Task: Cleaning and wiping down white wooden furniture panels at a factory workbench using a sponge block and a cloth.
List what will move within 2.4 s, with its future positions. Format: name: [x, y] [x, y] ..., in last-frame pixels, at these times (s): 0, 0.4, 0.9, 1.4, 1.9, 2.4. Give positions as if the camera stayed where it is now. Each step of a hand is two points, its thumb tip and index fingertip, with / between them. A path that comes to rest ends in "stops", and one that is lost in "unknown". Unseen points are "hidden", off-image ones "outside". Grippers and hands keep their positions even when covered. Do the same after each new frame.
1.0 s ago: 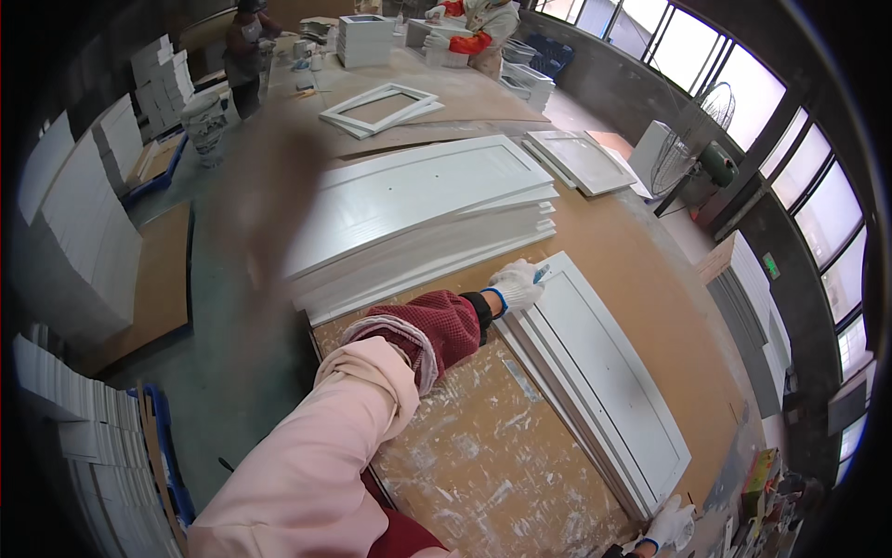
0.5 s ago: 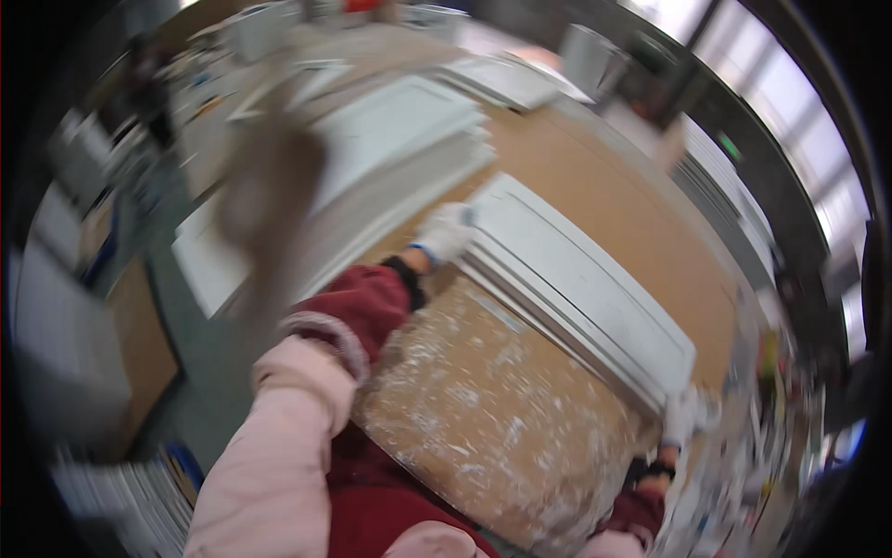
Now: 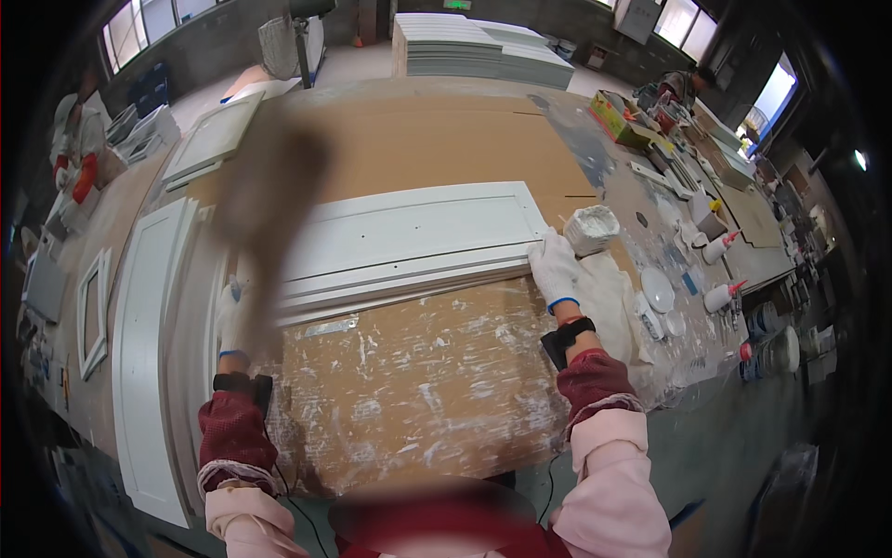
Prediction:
long white wooden door panel: [394, 230] [389, 245] [411, 379] [408, 403] [404, 405] [398, 405]
small blue sponge block: [234, 290] [221, 298] [171, 424] [190, 398] [216, 409] hidden
left hand: [246, 284]/[240, 286] [227, 296]/[228, 301] [181, 410]/[182, 413] [204, 392]/[203, 385] [221, 396]/[222, 410] [218, 388]/[217, 397]
right hand: [530, 245]/[545, 230] [528, 259]/[540, 258] [615, 323]/[597, 324] [573, 351]/[574, 341] [558, 365]/[560, 361] [557, 344]/[561, 346]

